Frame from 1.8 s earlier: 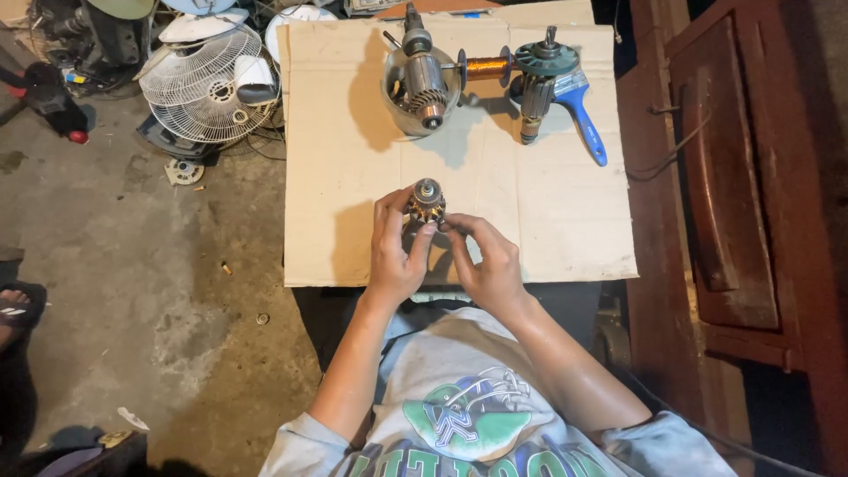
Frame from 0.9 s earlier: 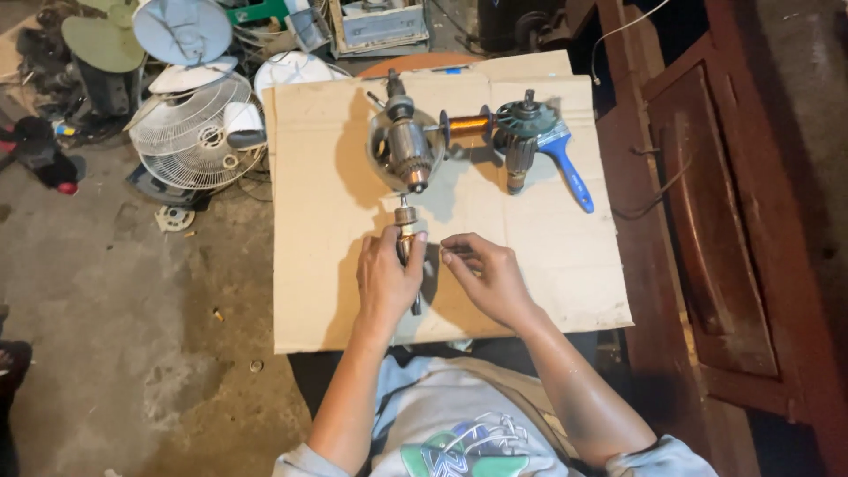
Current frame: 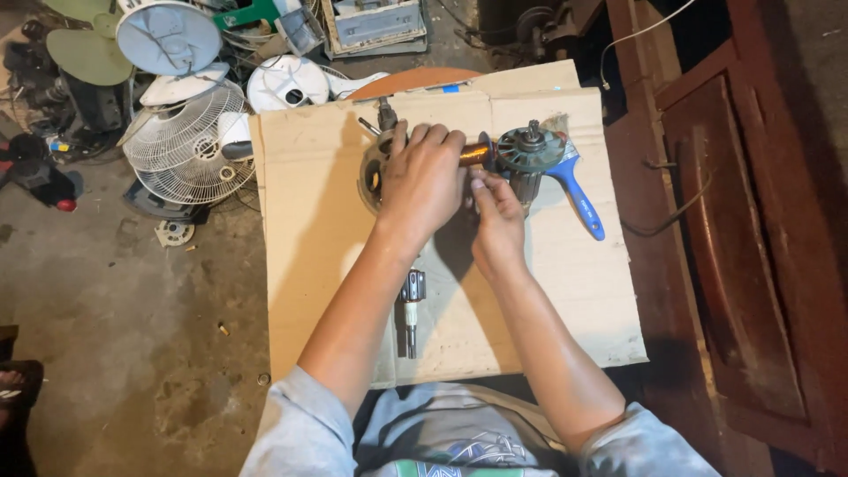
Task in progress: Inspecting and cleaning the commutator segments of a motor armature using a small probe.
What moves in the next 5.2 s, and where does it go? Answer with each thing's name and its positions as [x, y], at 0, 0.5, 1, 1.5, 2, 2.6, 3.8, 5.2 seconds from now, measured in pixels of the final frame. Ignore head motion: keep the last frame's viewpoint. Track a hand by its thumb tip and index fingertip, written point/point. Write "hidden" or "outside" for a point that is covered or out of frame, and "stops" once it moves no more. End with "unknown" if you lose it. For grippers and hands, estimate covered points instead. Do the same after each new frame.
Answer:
small motor armature with partial copper windings: [412, 285] [412, 285] [401, 281] [403, 288] [410, 310] [404, 319] [393, 310] [387, 285]
left hand: [459, 171]/[456, 149] [471, 170]/[469, 140] [408, 290]/[367, 250] [412, 306]/[395, 268] [396, 314]/[414, 287] [380, 318]/[414, 302] [423, 321]/[397, 277] [383, 290]/[384, 258]
right hand: [476, 182]/[473, 175] [471, 208]/[467, 197] [466, 261]/[471, 226] [436, 280]/[424, 267] [432, 287]/[434, 282] [440, 305]/[445, 300] [425, 324]/[417, 317] [409, 336]/[409, 326]

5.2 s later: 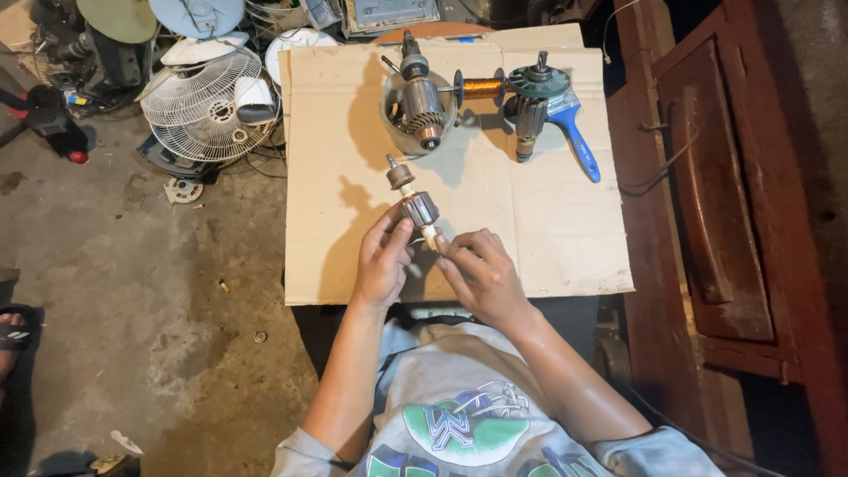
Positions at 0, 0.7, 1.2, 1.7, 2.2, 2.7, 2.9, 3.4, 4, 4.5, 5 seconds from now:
small motor armature with partial copper windings: [419, 209] [430, 224] [428, 243] [448, 231] [430, 223] [422, 225] [418, 223] [415, 221] [413, 231] [423, 240] [421, 240]
left hand: [412, 220]/[413, 194] [406, 224]/[432, 217] [404, 238]/[441, 217] [452, 255]/[445, 204] [446, 241]/[423, 202] [438, 246]/[413, 209] [438, 245]/[410, 201] [412, 240]/[408, 209] [407, 249]/[412, 213] [421, 262]/[426, 221] [416, 259]/[422, 219]
right hand: [437, 256]/[437, 248] [465, 229]/[465, 224] [464, 226]/[466, 224] [467, 221]/[470, 225] [453, 248]/[447, 242] [445, 256]/[445, 256] [440, 256]/[438, 256] [438, 250]/[437, 248] [438, 227]/[436, 223] [452, 233]/[451, 230] [450, 236]/[450, 233]

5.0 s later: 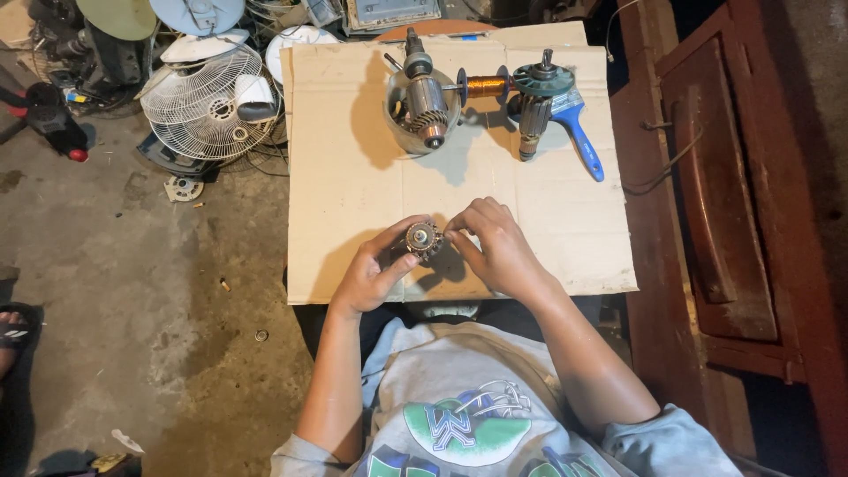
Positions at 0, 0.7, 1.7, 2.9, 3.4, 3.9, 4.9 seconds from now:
small motor armature with partial copper windings: [423, 240] [434, 242] [438, 241] [422, 222] [419, 214] [416, 213] [430, 231]
left hand: [417, 259]/[424, 219] [434, 261]/[436, 219] [435, 256]/[437, 213] [437, 235]/[411, 223] [432, 225]/[408, 213] [414, 228]/[408, 200] [427, 250]/[430, 214]
right hand: [451, 236]/[452, 233] [471, 244]/[468, 239] [466, 231]/[456, 229] [453, 249]/[445, 237] [448, 237]/[440, 242] [443, 244]/[440, 240] [457, 221]/[457, 219]

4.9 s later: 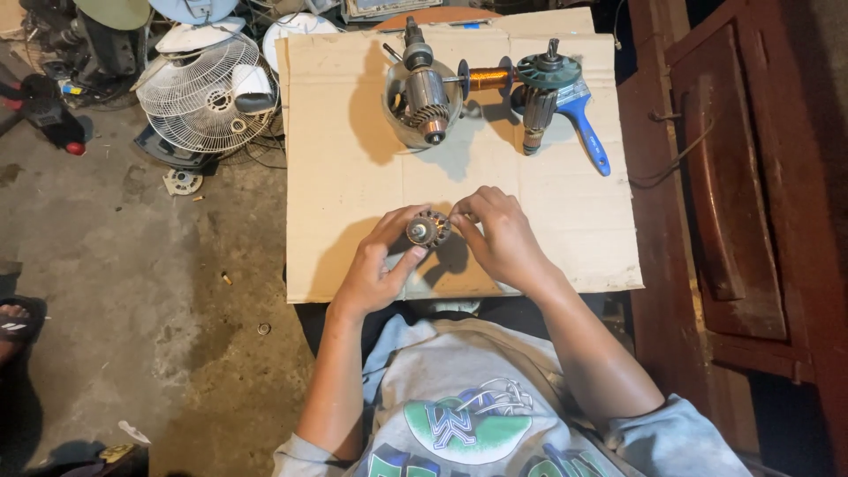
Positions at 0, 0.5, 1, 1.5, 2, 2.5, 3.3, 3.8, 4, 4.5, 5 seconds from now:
small motor armature with partial copper windings: [428, 229] [438, 226] [437, 216] [433, 207] [430, 202] [430, 200] [429, 200] [421, 199] [417, 198] [406, 215] [416, 222]
left hand: [425, 248]/[428, 211] [426, 245]/[434, 199] [430, 235]/[435, 193] [434, 229]/[428, 188] [438, 221]/[423, 181] [440, 220]/[423, 184] [437, 219]/[421, 185] [426, 214]/[408, 181] [420, 215]/[404, 182] [397, 231]/[397, 194] [408, 241]/[421, 200]
right hand: [457, 219]/[457, 217] [463, 222]/[463, 217] [464, 204]/[456, 185] [461, 205]/[474, 184] [446, 228]/[448, 219] [448, 237]/[442, 217] [465, 234]/[442, 227] [451, 236]/[433, 228] [447, 237]/[431, 230] [439, 230]/[432, 223] [445, 223]/[441, 218]

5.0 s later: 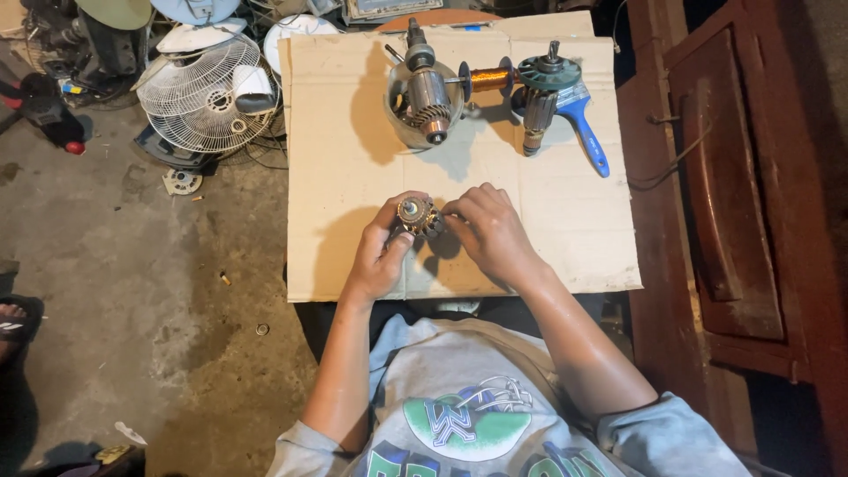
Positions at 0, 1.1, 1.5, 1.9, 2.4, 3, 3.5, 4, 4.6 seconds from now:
small motor armature with partial copper windings: [419, 217] [441, 218] [447, 216] [444, 210] [442, 209] [443, 211] [442, 208] [430, 203] [417, 207]
left hand: [411, 236]/[424, 195] [440, 239]/[443, 198] [450, 237]/[443, 194] [454, 231]/[436, 195] [454, 228]/[429, 194] [455, 231]/[432, 193] [456, 230]/[434, 191] [440, 219]/[419, 189] [404, 206]/[412, 196]
right hand: [447, 219]/[443, 214] [468, 210]/[467, 214] [471, 214]/[467, 212] [461, 230]/[457, 223] [471, 246]/[453, 229] [477, 242]/[450, 230] [484, 242]/[458, 232] [457, 248]/[443, 241] [431, 258]/[433, 243]

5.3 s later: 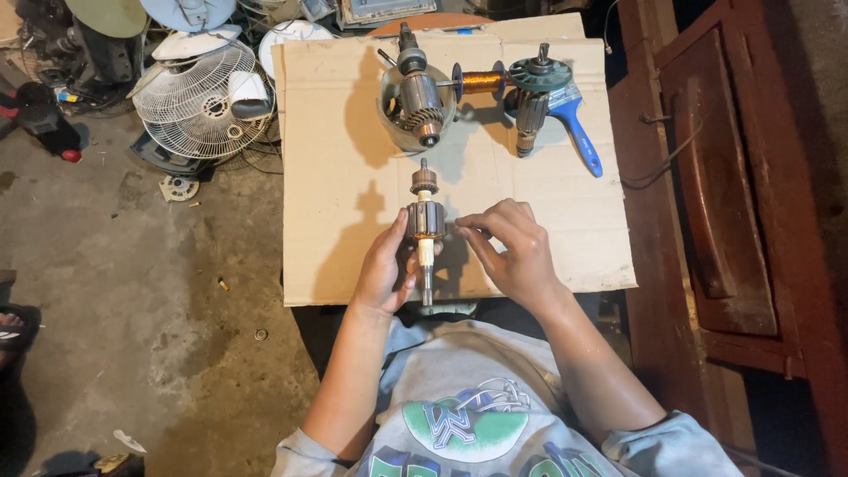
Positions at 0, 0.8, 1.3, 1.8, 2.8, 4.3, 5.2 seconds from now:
small motor armature with partial copper windings: [425, 221] [434, 240] [446, 231] [435, 218] [417, 210] [412, 223] [413, 221]
left hand: [400, 205]/[421, 230] [420, 246]/[436, 221] [454, 255]/[442, 208] [447, 234]/[428, 201] [430, 225]/[406, 194] [395, 222]/[412, 212] [387, 210]/[426, 206]
right hand: [463, 226]/[460, 224] [458, 225]/[459, 226] [466, 228]/[461, 227] [454, 240]/[448, 230] [445, 247]/[437, 246] [428, 257]/[428, 249] [451, 235]/[445, 230]

